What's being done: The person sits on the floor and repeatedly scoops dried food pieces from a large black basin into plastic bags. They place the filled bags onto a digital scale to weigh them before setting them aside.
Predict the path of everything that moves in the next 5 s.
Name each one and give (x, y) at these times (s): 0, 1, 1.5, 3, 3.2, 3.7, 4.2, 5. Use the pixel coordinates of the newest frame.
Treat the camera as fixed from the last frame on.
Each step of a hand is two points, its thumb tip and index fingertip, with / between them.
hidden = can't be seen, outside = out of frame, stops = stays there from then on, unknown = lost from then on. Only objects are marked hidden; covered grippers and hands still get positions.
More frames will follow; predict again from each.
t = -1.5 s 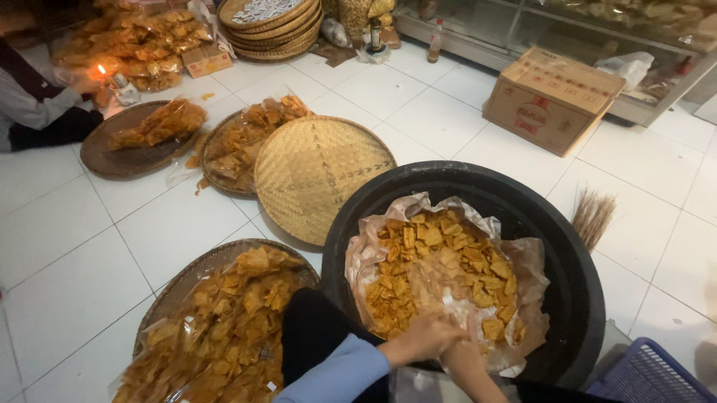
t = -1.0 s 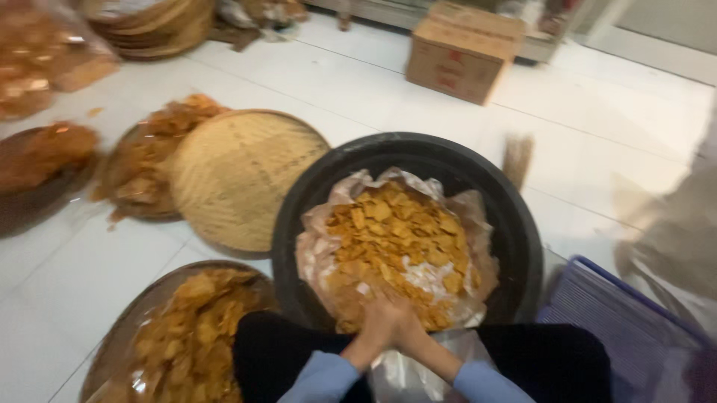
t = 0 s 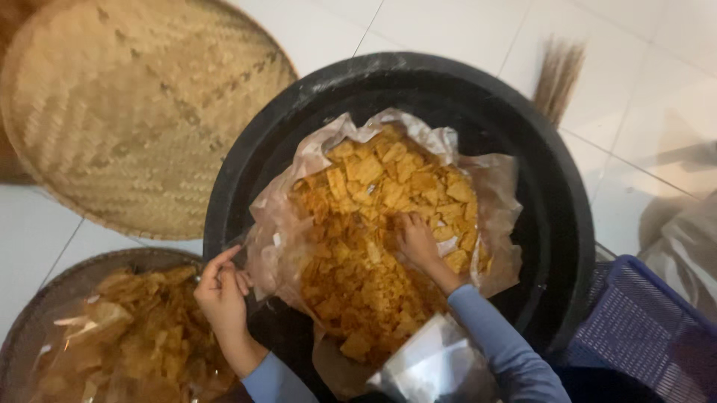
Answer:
clear plastic bag: (272, 266) (272, 304) outside (284, 285) (306, 267) (322, 284) (323, 274) (303, 239)
left hand: (230, 260)/(238, 245) (246, 298)/(255, 276) outside/(241, 394) (276, 273)/(279, 253) (289, 260)/(300, 239) (314, 276)/(318, 259) (312, 270)/(316, 254) (292, 218)/(299, 206)
right hand: (400, 233)/(402, 214) (412, 394)/(410, 382) outside (425, 363)/(422, 350) (425, 356)/(422, 344) (427, 374)/(427, 357) (426, 384)/(422, 363) (381, 302)/(373, 288)

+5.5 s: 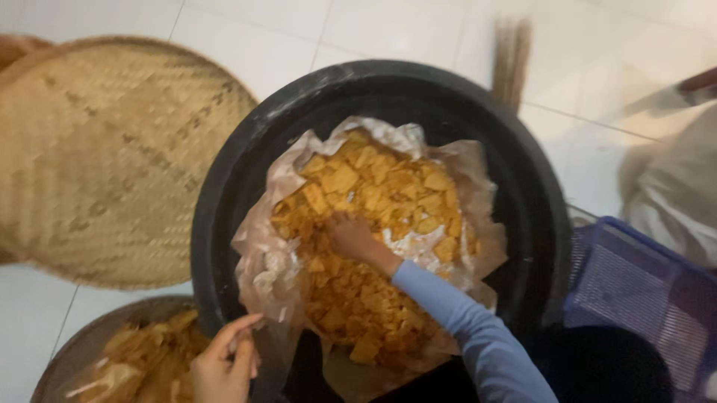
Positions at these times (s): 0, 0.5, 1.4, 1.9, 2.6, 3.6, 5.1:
clear plastic bag: (276, 341) (272, 338) (272, 347) (279, 354) (276, 351) (280, 344) (282, 356)
pile of yellow chips: (370, 246) (369, 259) (380, 257) (367, 261) (372, 271) (383, 275) (393, 285)
left hand: (251, 332)/(259, 314) (262, 330)/(264, 312) (255, 343)/(258, 323) (263, 358)/(272, 320) (259, 362)/(266, 325) (259, 360)/(268, 326) (267, 349)/(268, 319)
right hand: (333, 240)/(330, 224) (291, 239)/(292, 225) (338, 269)/(337, 263) (322, 183)/(322, 180) (350, 198)/(347, 187) (344, 194)/(353, 175) (321, 255)/(322, 244)

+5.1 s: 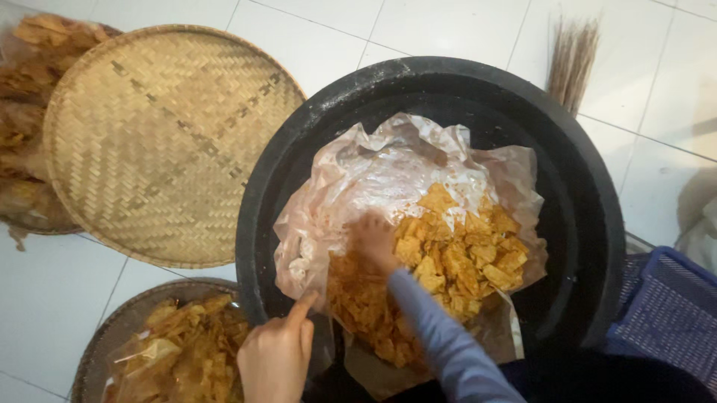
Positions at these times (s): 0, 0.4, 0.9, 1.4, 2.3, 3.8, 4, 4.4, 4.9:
clear plastic bag: (318, 330) (312, 334) (320, 330) (354, 348) (430, 364) (448, 367) (445, 368) (446, 358) (436, 352)
pile of yellow chips: (426, 274) (417, 281) (427, 287) (428, 297) stops
left hand: (304, 321)/(308, 292) (291, 319)/(293, 308) (310, 315)/(305, 303) (339, 316)/(338, 304) (425, 346)/(428, 335) (434, 321)/(436, 311) (430, 320)/(433, 309) (427, 340)/(430, 328) (424, 354)/(440, 344)
right hand: (356, 234)/(358, 222) (394, 259)/(392, 251) (385, 276)/(391, 246) (411, 299)/(406, 283) (519, 342)/(518, 320) (463, 377)/(466, 359) (460, 394)/(463, 376) (500, 311)/(499, 301) (479, 323)/(479, 311)

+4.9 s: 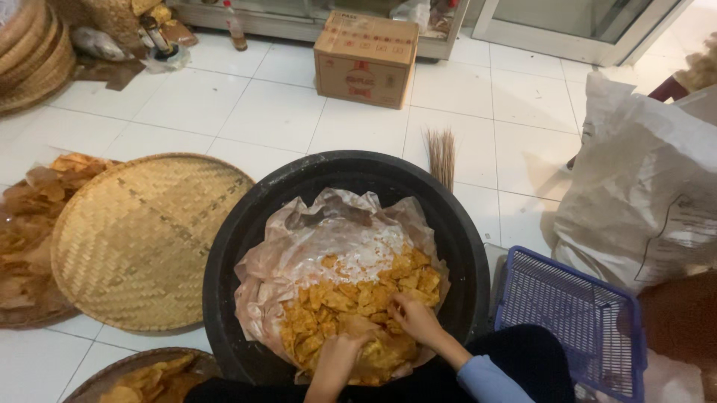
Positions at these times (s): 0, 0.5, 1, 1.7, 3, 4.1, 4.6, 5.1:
clear plastic bag: (367, 345) (364, 347) (359, 351) (365, 346) (374, 361) (385, 365) stops
left hand: (358, 348)/(370, 338) (363, 359)/(345, 315) (341, 349)/(338, 319) (356, 346)/(342, 307) (362, 357)/(359, 349) (379, 360)/(377, 350) stops
right hand: (392, 309)/(391, 302) (389, 319)/(390, 305) (370, 359)/(373, 330) (371, 370)/(370, 355) (418, 323)/(421, 298) (401, 337)/(409, 303) (408, 339)/(403, 322) (405, 344)/(395, 323)

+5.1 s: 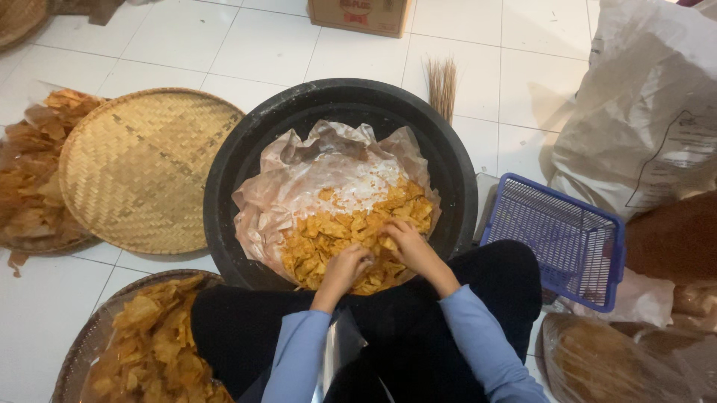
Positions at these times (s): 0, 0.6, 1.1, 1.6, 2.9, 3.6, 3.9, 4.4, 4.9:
clear plastic bag: (376, 269) (376, 270) (371, 268) (374, 268) (327, 259) (346, 268) (360, 268) (360, 271) (358, 274)
left hand: (371, 264)/(369, 259) (370, 263)/(369, 259) (365, 257)/(364, 250) (367, 260)/(366, 253) (313, 247)/(313, 239) (344, 253)/(342, 246) (353, 264)/(353, 258) stops
right hand: (391, 250)/(382, 231) (388, 246)/(386, 237) (409, 219)/(413, 214) (388, 241)/(386, 233) (358, 275)/(359, 252) (385, 253)/(377, 239) (373, 252)/(363, 238) (372, 261)/(368, 257) (364, 260)/(362, 234)

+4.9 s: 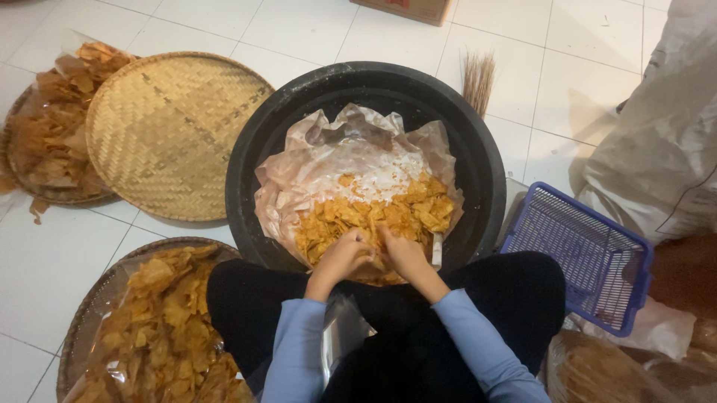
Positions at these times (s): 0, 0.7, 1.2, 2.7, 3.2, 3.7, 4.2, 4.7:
clear plastic bag: (376, 266) (381, 263) (375, 265) (372, 248) (392, 262) stops
left hand: (372, 260)/(372, 254) (373, 257)/(373, 250) (371, 260)/(372, 255) (364, 236)/(364, 230) (387, 253)/(387, 248) (388, 264)/(389, 258) stops
right hand: (382, 252)/(382, 226) (397, 243)/(396, 233) (375, 264)/(377, 260) (412, 239)/(409, 223) (405, 245)/(403, 232) (409, 242)/(404, 225) (404, 248)/(395, 232) (405, 249)/(411, 243)

